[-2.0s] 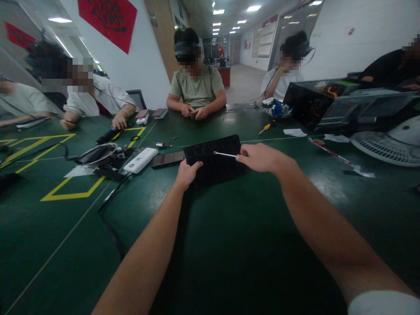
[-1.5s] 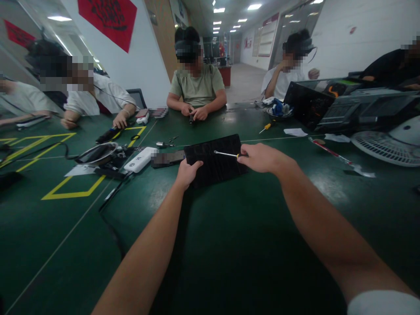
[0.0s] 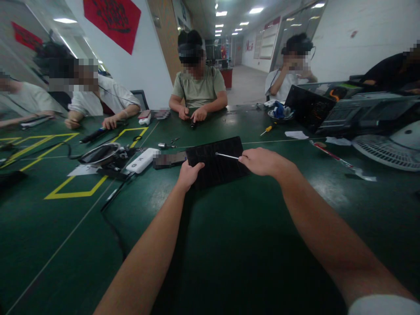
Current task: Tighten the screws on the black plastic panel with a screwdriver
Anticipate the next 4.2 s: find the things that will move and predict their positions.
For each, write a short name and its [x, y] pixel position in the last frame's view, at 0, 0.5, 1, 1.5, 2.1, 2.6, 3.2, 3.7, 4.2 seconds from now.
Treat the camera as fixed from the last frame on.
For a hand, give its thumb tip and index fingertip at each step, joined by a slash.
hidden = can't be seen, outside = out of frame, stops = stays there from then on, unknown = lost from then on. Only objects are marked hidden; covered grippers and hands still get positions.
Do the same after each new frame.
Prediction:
right hand: [240, 158]/[243, 165] [241, 163]/[242, 160] [241, 161]/[244, 164] [242, 160]/[245, 164] [240, 160]/[244, 167] [244, 164]/[244, 160] stops

